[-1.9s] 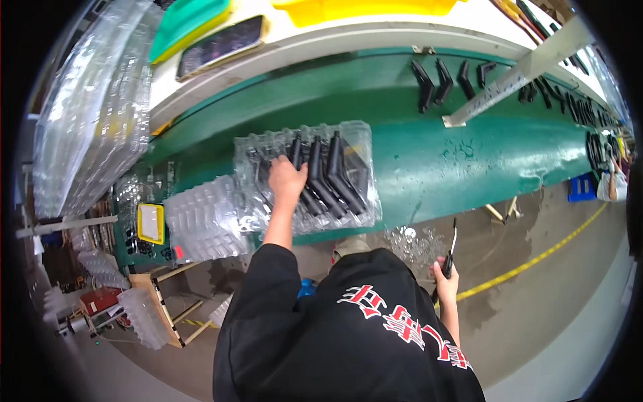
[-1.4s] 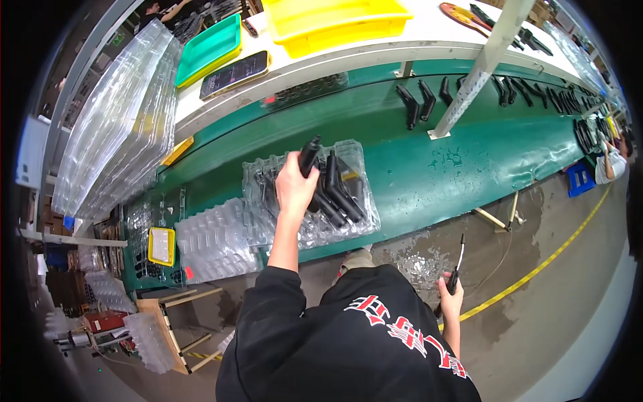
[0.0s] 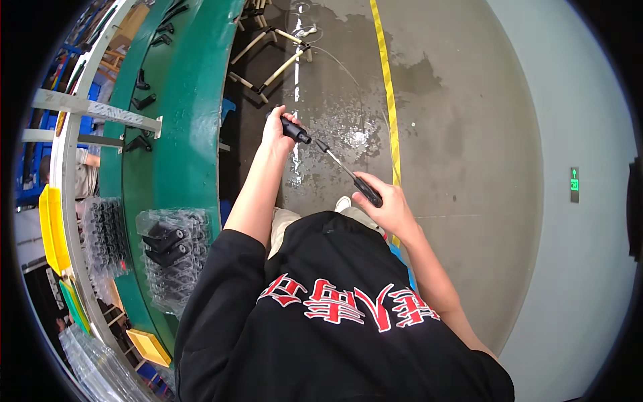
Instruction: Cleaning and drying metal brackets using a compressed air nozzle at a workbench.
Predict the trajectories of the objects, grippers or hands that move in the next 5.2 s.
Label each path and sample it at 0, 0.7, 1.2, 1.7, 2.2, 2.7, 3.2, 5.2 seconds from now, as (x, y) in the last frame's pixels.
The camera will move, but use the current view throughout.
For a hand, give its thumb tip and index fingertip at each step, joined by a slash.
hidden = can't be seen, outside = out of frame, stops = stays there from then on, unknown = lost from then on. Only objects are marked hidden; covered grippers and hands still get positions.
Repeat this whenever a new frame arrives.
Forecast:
black angled tubular bracket: (288, 127) (302, 130) (303, 132) (294, 131) (308, 149) (317, 156) (288, 159) (304, 160)
black air blow gun with metal nozzle: (366, 189) (373, 189) (371, 185) (369, 191) (366, 189) (367, 166) (364, 209) (354, 209)
left hand: (285, 107)/(284, 111) (293, 116)/(295, 120) (294, 118)/(297, 120) (280, 117)/(297, 123) (298, 136)/(315, 148) (312, 154)/(317, 172) (272, 138)/(285, 147) (294, 144)/(307, 160)
right hand: (355, 197)/(357, 177) (364, 195)/(367, 182) (363, 192)/(367, 180) (362, 197)/(365, 186) (360, 196)/(363, 185) (362, 173)/(366, 167) (357, 216)/(357, 202) (351, 214)/(351, 204)

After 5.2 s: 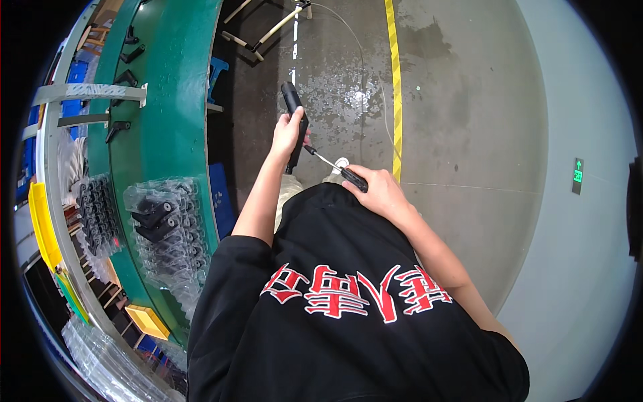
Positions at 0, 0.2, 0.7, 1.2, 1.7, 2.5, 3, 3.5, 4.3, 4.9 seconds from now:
black angled tubular bracket: (299, 123) (312, 124) (313, 127) (316, 139) (287, 133) (277, 128) (277, 127) (274, 126) (279, 121) (288, 126)
black air blow gun with metal nozzle: (353, 178) (349, 178) (360, 168) (361, 142) (365, 174) (356, 181) (356, 180) (360, 188) (351, 181) (351, 143)
left hand: (288, 105)/(302, 122) (300, 111)/(310, 132) (307, 127)/(303, 138) (314, 138)/(305, 146) (285, 109)/(291, 120) (258, 108)/(268, 114) (256, 107)/(269, 112) (261, 108)/(280, 113) (263, 105)/(287, 115) (277, 109)/(297, 128)
right hand: (350, 184)/(350, 173) (350, 184)/(351, 175) (358, 175)/(362, 167) (359, 150)/(364, 144) (358, 181)/(359, 167) (349, 188)/(348, 174) (349, 187)/(349, 174) (354, 194)/(352, 179) (347, 189)/(345, 175) (347, 153)/(351, 143)

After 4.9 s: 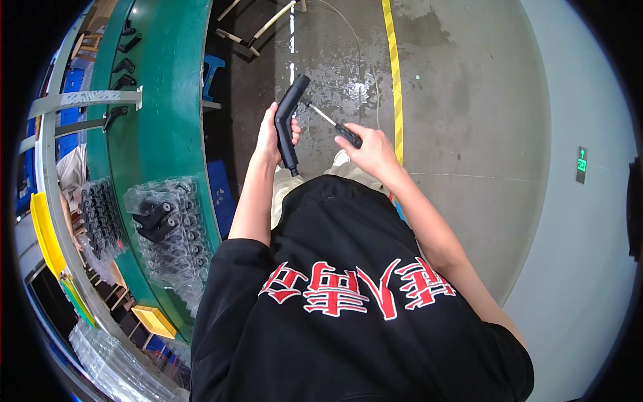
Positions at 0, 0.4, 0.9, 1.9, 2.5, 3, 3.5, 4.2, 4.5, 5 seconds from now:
black angled tubular bracket: (283, 120) (301, 122) (318, 112) (371, 76) (259, 95) (209, 128) (188, 118) (176, 142) (204, 98) (264, 133)
black air blow gun with metal nozzle: (348, 135) (368, 98) (380, 71) (426, 48) outside (235, 7) (222, 21) (208, 28) (278, 23) (218, 56)
left hand: (271, 103)/(293, 121) (294, 104)/(309, 131) (305, 97)/(324, 129) (365, 105)/(351, 106) (220, 94)/(263, 117) (204, 105)/(236, 151) (184, 106)/(215, 145) (168, 114)/(210, 171) (210, 133)/(222, 134) (283, 172)/(280, 156)
right hand: (344, 144)/(348, 134) (357, 101)/(352, 86) (354, 80)/(348, 59) (412, 52)/(392, 29) (262, 0)/(240, 0) (233, 76)/(206, 25) (183, 73)/(198, 19) (169, 119)/(173, 35) (225, 51)/(236, 22) (216, 54)/(208, 61)

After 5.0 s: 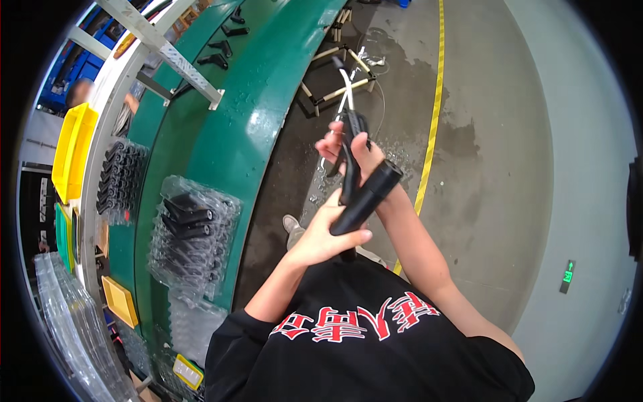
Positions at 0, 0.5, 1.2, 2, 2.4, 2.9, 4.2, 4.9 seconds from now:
black angled tubular bracket: (360, 206) (358, 201) (344, 206) (336, 201) (332, 211) (329, 203) (297, 169) (312, 173)
black air blow gun with metal nozzle: (353, 133) (346, 140) (366, 132) (333, 125) (355, 134) (332, 128) (365, 244) (360, 247)
left hand: (366, 239)/(363, 226) (359, 219)/(347, 213) (344, 218)/(345, 223) (345, 216)/(337, 214) (344, 226)/(343, 228) (335, 217)/(333, 221) (296, 143)/(297, 151) (309, 151)/(309, 157)
right hand: (359, 134)/(337, 128) (377, 153)/(362, 149) (388, 165)/(391, 168) (384, 128)/(384, 152) (406, 158)/(392, 171) (412, 135)/(377, 133) (360, 250)/(363, 240) (354, 254)/(363, 252)

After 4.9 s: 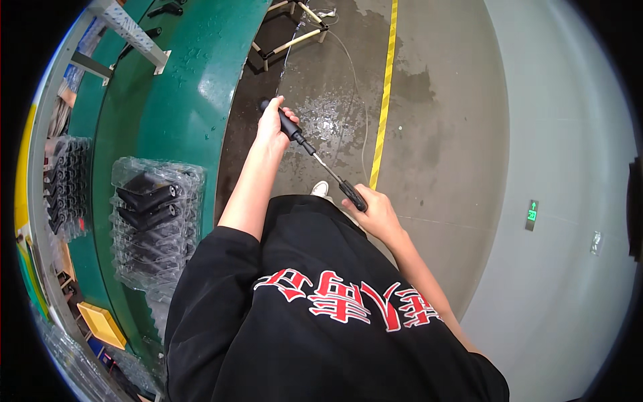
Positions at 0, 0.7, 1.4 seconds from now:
black angled tubular bracket: (284, 122) (298, 131) (312, 142)
black air blow gun with metal nozzle: (352, 194) (358, 207) (362, 214)
left hand: (279, 97)/(280, 103) (294, 112)/(298, 118) (315, 159)/(307, 154)
right hand: (346, 202)/(354, 198) (347, 214)/(364, 224) (354, 221)/(367, 234)

